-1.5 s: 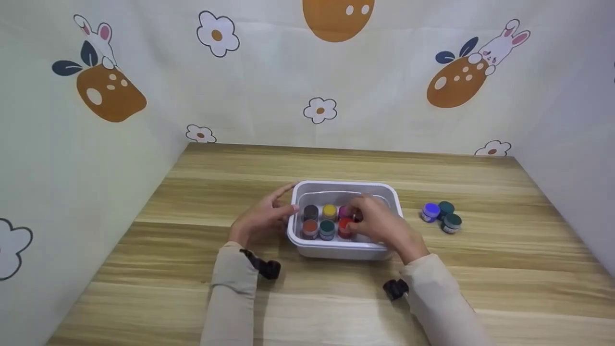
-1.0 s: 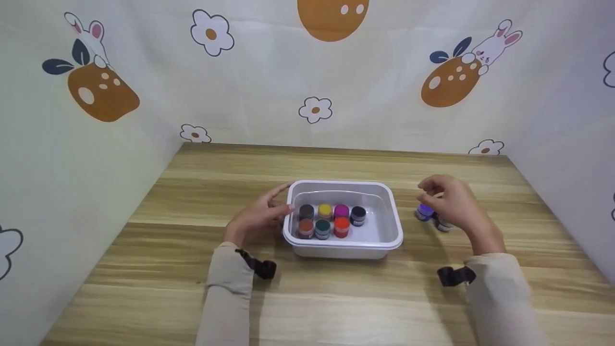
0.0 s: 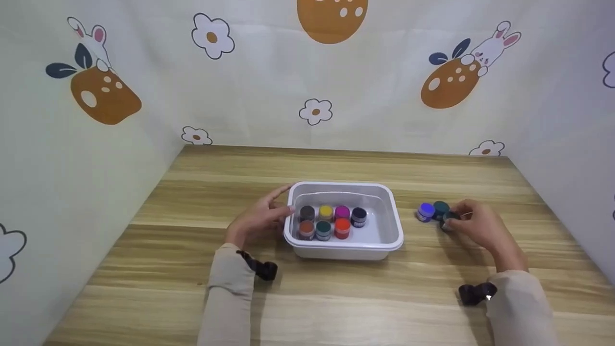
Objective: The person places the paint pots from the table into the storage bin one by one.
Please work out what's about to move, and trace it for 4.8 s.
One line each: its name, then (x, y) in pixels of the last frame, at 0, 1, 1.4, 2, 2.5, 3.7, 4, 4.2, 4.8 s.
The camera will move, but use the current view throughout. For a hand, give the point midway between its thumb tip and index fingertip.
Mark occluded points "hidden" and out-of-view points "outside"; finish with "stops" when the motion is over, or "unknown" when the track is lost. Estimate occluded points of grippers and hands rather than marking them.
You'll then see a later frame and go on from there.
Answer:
dark green paint pot: (449, 222) (372, 205) (361, 216) (360, 226) stops
teal green paint pot: (441, 209) (441, 209) (441, 209) (441, 209) (441, 209) (441, 209) (442, 209) (443, 207) (402, 189)
right hand: (443, 220) (366, 208) (357, 220) (355, 228) (354, 229) (434, 209) (435, 211) (437, 208) (399, 191)

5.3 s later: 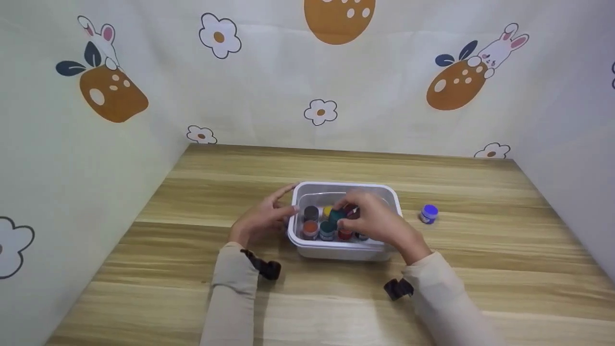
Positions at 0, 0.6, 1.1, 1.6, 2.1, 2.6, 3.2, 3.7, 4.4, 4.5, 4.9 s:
teal green paint pot: (337, 218) (315, 233) stops
blue paint pot: (429, 213) (429, 213) (429, 213) (429, 213) (429, 213) (429, 213) (429, 212) (432, 209) (379, 206) (366, 212) (341, 230)
right hand: (333, 221) (311, 236) (308, 240) (310, 237) (348, 211) (414, 195) (422, 212) (425, 207) (371, 208) (361, 214) (334, 232)

